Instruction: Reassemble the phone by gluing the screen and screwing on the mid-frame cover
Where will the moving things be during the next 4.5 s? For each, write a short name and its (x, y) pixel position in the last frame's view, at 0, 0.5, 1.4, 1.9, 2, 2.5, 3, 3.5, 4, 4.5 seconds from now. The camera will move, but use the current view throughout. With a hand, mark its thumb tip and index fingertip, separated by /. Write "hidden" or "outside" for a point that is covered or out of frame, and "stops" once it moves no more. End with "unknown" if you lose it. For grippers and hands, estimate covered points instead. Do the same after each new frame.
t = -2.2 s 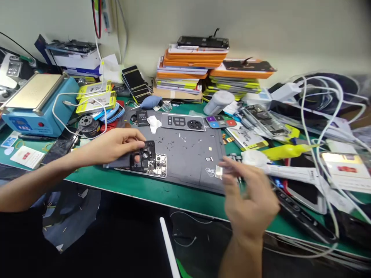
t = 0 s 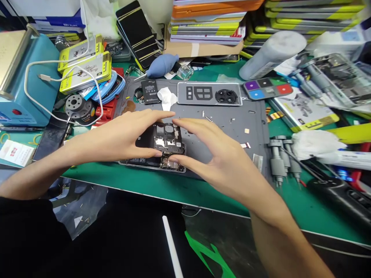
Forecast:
black mid-frame cover with camera cutouts: (157, 138) (164, 151) (165, 153) (164, 156) (165, 155) (164, 153) stops
left hand: (161, 155)/(176, 116) (164, 167)/(174, 130) (167, 170)/(169, 138) (165, 172)/(168, 139) (165, 172)/(167, 138) (163, 168)/(165, 137) (165, 168)/(164, 138) (163, 166)/(162, 141) (163, 165)/(162, 141) (163, 162)/(162, 141)
right hand: (168, 156)/(169, 121) (177, 166)/(180, 135) (179, 168)/(185, 135) (179, 172)/(189, 139) (179, 172)/(190, 139) (178, 169)/(187, 138) (177, 168)/(184, 138) (177, 169)/(182, 139) (176, 169)/(182, 138) (182, 167)/(192, 136)

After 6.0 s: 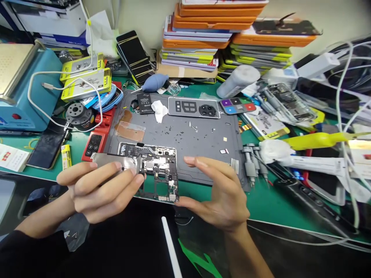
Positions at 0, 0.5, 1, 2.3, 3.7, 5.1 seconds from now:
black mid-frame cover with camera cutouts: (142, 173) (148, 175) (162, 167) (159, 150) (157, 157) (145, 135)
right hand: (169, 198)/(198, 163) (167, 199)/(195, 159) (177, 181)/(206, 152) (177, 163)/(185, 128) (171, 170)/(174, 147) (166, 170)/(158, 162)

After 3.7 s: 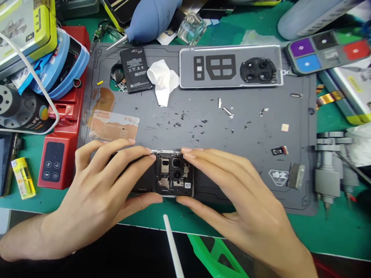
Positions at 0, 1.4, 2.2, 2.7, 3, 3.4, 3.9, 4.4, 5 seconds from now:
black mid-frame cover with camera cutouts: (155, 174) (126, 154) (143, 159) (145, 163) (134, 152) (130, 155) (153, 174) (158, 174) (159, 174)
left hand: (155, 191)/(156, 160) (135, 192)/(123, 133) (149, 189)/(139, 133) (151, 192)/(143, 138) (141, 192)/(127, 133) (137, 188)/(125, 133) (161, 194)/(152, 149) (162, 191)/(157, 149) (161, 190)/(155, 158)
right hand: (180, 191)/(184, 157) (171, 190)/(158, 184) (182, 202)/(165, 199) (186, 208)/(191, 171) (173, 176)/(159, 174) (172, 175)/(157, 172) (169, 201)/(172, 163) (181, 191)/(193, 155) (184, 188)/(191, 154)

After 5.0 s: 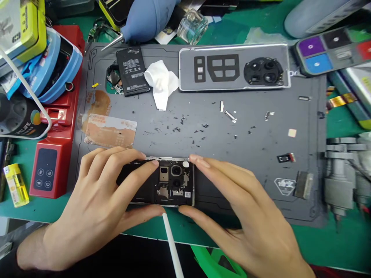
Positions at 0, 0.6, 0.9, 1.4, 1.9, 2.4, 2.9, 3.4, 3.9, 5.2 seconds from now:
left hand: (158, 200)/(152, 165) (153, 195)/(154, 165) (156, 201)/(156, 166) (129, 203)/(156, 206) (129, 215)/(159, 215) (153, 212)/(154, 175) (155, 205)/(152, 165) (155, 207)/(155, 163) (151, 198)/(161, 163) (149, 194)/(171, 163)
right hand: (183, 197)/(190, 164) (184, 198)/(195, 177) (194, 209)/(185, 213) (192, 208)/(178, 208) (185, 219)/(174, 213) (191, 196)/(196, 177) (193, 185)/(184, 168) (189, 178)/(176, 163) (190, 177)/(176, 167) (213, 186)/(199, 175)

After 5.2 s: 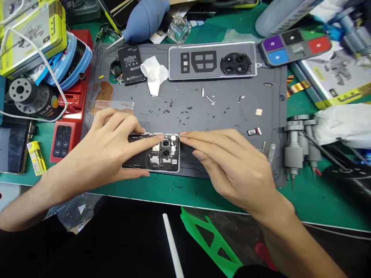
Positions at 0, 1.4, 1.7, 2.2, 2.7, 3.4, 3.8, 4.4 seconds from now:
black mid-frame cover with camera cutouts: (148, 153) (151, 148) (149, 152) (145, 154) (140, 158) (146, 152) stops
left hand: (145, 165)/(161, 136) (147, 167)/(154, 128) (142, 170)/(150, 135) (122, 167)/(140, 150) (107, 175)/(121, 150) (150, 171)/(148, 133) stops
right hand: (194, 152)/(181, 142) (196, 145)/(190, 136) (194, 150)/(192, 138) (179, 169)/(181, 160) (175, 148)/(160, 140) (180, 140)/(175, 138) (178, 139)/(175, 142) (186, 128)/(181, 129)

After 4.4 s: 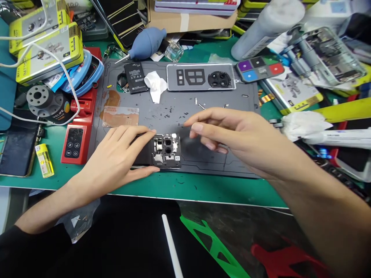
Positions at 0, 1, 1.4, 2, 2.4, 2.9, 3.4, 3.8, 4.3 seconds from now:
left hand: (157, 167)/(155, 134) (157, 163)/(159, 131) (160, 164)/(160, 134) (160, 161)/(161, 135) (160, 162)/(162, 136) (160, 164)/(165, 135) (161, 163)/(168, 137) (161, 164)/(165, 135) (166, 165)/(165, 137)
right hand: (189, 127)/(183, 130) (194, 156)/(182, 148) (193, 159)/(183, 149) (181, 167)/(183, 156) (183, 167)/(186, 158) (183, 167)/(182, 162) (186, 168)/(181, 161) (183, 167)/(181, 161) (177, 166)/(183, 146)

